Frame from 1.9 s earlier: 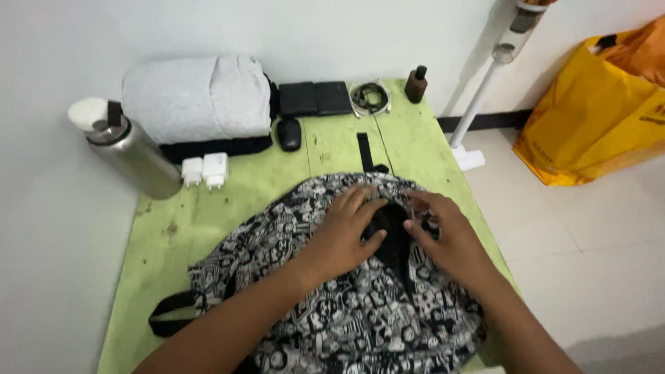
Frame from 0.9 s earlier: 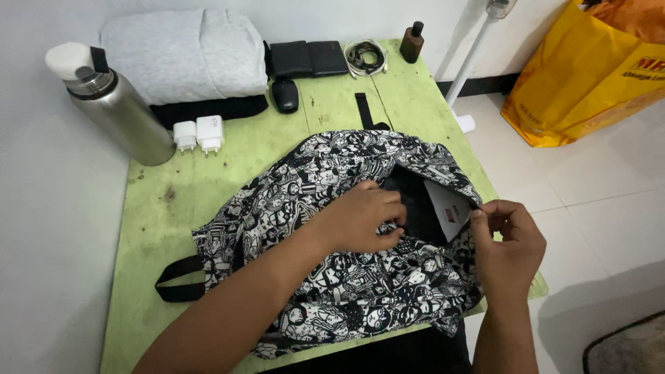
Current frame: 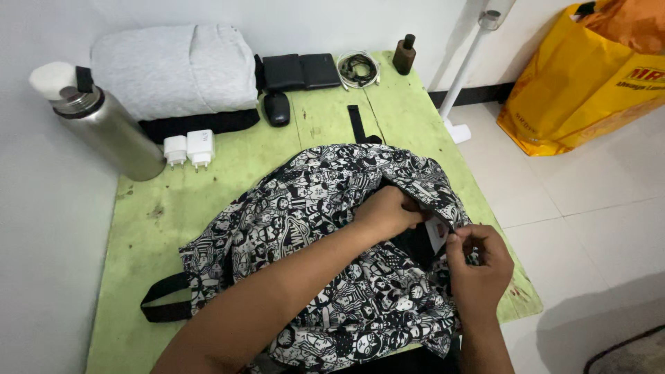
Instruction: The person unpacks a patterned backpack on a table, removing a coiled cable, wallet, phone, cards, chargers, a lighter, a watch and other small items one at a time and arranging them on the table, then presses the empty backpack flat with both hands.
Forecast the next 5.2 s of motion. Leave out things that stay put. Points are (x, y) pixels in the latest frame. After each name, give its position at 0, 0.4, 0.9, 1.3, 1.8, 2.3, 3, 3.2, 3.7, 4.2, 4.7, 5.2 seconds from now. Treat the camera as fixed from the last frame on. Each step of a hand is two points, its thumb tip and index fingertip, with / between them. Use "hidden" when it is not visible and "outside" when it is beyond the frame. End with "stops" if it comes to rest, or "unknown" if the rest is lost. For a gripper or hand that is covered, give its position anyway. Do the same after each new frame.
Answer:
black-and-white patterned backpack: (327, 260) (330, 262) (332, 262) (336, 266) (336, 259) (341, 253) (334, 233) (334, 233) (334, 233) (334, 233) (334, 233) (347, 243)
white envelope with red logo: (437, 231) (417, 221) (393, 206) (364, 148) (300, 101) (307, 102) (322, 88) (324, 89) (319, 93) stops
left hand: (427, 218)/(418, 220) (403, 198)/(405, 204) (375, 185)/(378, 188) (335, 131)/(342, 132) (281, 108)/(286, 107) (294, 111)/(297, 112) (313, 119)/(303, 113) (320, 125)/(312, 116) (319, 130)/(312, 116) (319, 132)/(311, 116) (345, 129)/(337, 109) (392, 204)/(385, 195)
right hand: (452, 235)/(460, 235) (449, 232)/(458, 232) (431, 231)/(438, 229) (432, 214)/(436, 202) (346, 133)/(355, 125) (364, 145)/(362, 153) (344, 91)/(344, 93) (342, 88)/(346, 89) (337, 109)/(345, 89) (339, 113)/(340, 98) (365, 128)/(369, 115) (443, 190)/(454, 171)

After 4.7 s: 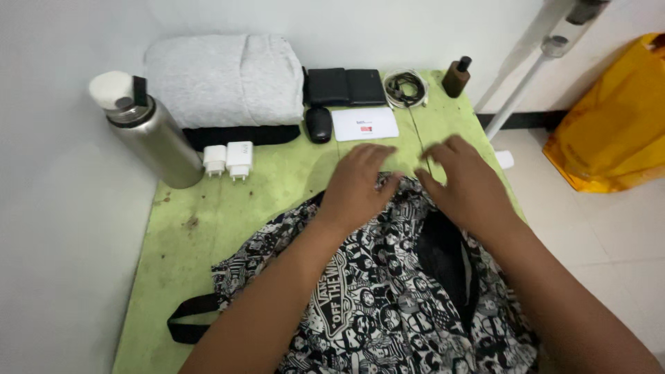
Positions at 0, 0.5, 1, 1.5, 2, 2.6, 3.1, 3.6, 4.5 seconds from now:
black-and-white patterned backpack: (369, 291) (381, 297) (368, 292) (368, 290) (367, 292) (366, 293) (368, 285) stops
dark patterned phone case: hidden hidden hidden hidden (472, 280) (445, 236) (433, 164) (432, 112) (446, 115)
left hand: (398, 176)/(392, 152) (443, 266)/(434, 252) (467, 304)/(464, 272) (484, 279)/(484, 248) (479, 262)/(472, 247) (411, 194)/(423, 189) (388, 162)/(394, 150) (408, 116)/(392, 107) (425, 141)/(416, 115)
right hand: (421, 177)/(427, 162) (505, 257)/(520, 237) (513, 280)/(519, 253) (520, 266)/(520, 245) (509, 266)/(508, 251) (498, 265)/(501, 253) (505, 227)/(503, 209) (470, 118)/(471, 108) (474, 118)/(478, 113)

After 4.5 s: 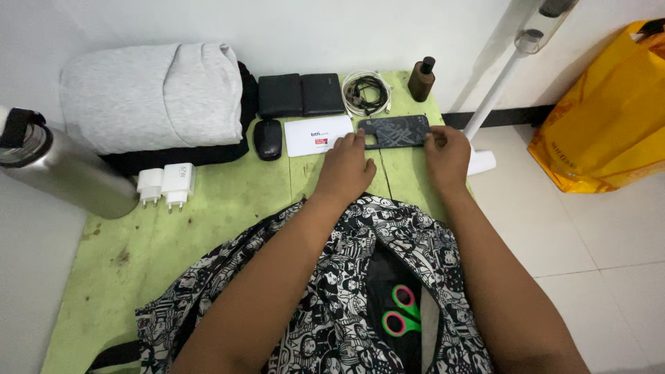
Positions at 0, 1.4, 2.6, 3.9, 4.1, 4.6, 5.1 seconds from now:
green and pink scissors: (409, 317) (409, 317) (408, 316) (415, 94) (413, 94) (416, 85) (417, 88)
left hand: (370, 162)/(360, 132) (364, 163)/(358, 158) (409, 352)/(372, 333) (382, 114)/(382, 119) (387, 82)/(386, 86) (422, 98)/(418, 83) (414, 110)/(409, 98)
right hand: (426, 134)/(431, 129) (414, 142)/(422, 133) (446, 282)/(454, 277) (442, 83)/(438, 93) (438, 87)/(437, 74) (440, 83)/(439, 80) (434, 90)/(434, 93)

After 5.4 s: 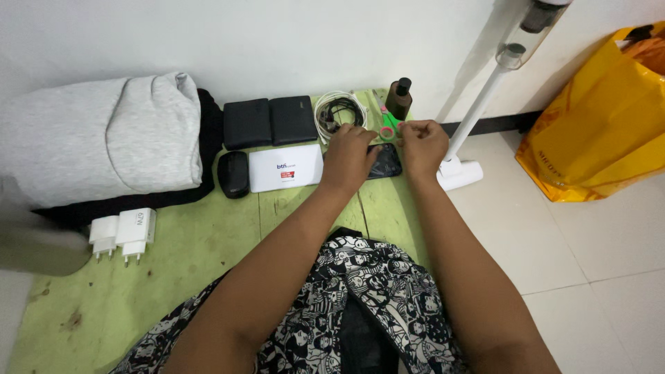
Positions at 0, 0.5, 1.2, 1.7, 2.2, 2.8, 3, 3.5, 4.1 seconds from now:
left hand: (379, 149)/(377, 135) (386, 158)/(382, 138) (385, 162)/(376, 140) (384, 160)/(374, 141) (384, 160)/(374, 140) (383, 159)/(372, 145) (384, 151)/(376, 146) outside outside
right hand: (405, 121)/(406, 124) (401, 125)/(405, 127) (399, 131)/(401, 132) (394, 134)/(399, 135) (394, 133)/(401, 134) (391, 133)/(399, 134) (399, 125)/(404, 128) (392, 256)/(397, 238) outside/(420, 367)

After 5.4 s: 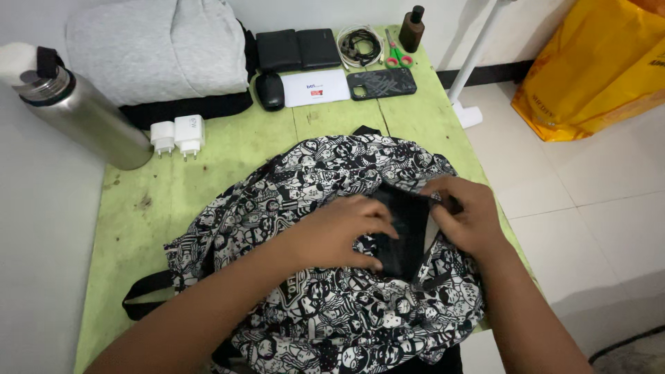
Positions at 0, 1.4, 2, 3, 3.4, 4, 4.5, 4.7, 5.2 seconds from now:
left hand: (372, 272)/(389, 241) (373, 240)/(357, 234) (371, 257)/(381, 248) (372, 259)/(376, 255) (380, 278)/(386, 271) (384, 290)/(388, 284) (393, 287)/(393, 266) (393, 286)/(393, 265) (394, 287)/(399, 248)
right hand: (438, 207)/(430, 195) (402, 196)/(414, 197) (419, 250)/(424, 246) (422, 311)/(419, 283) (428, 297)/(424, 284) (411, 248)/(407, 235) (413, 267)/(433, 250) (409, 277)/(429, 262) (412, 272)/(429, 269)

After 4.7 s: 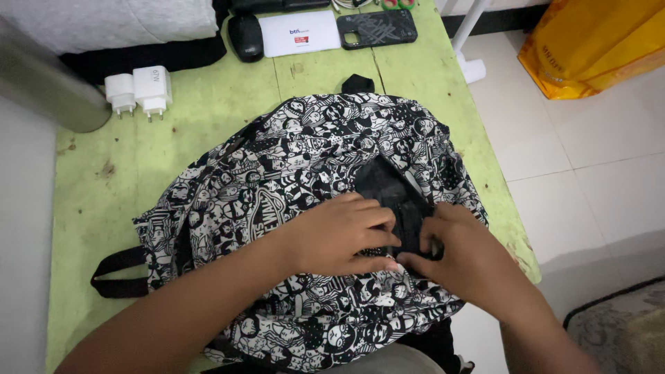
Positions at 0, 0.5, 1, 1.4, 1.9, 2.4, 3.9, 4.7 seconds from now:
orange and yellow card: hidden hidden (422, 236) (422, 236) hidden hidden (411, 241) (388, 214)
left hand: (391, 276)/(392, 250) (392, 276)/(399, 232) (388, 270)/(393, 235) (408, 241)/(400, 245) (434, 252)/(423, 254) (429, 255)/(416, 263) (427, 235)/(393, 238) (387, 207)/(365, 204)
right hand: (408, 262)/(431, 247) (411, 256)/(430, 254) (441, 234)/(453, 242) (438, 235)/(444, 242) (440, 238)/(449, 241) (439, 237)/(447, 239) (433, 234)/(442, 241) (420, 238)/(442, 244)

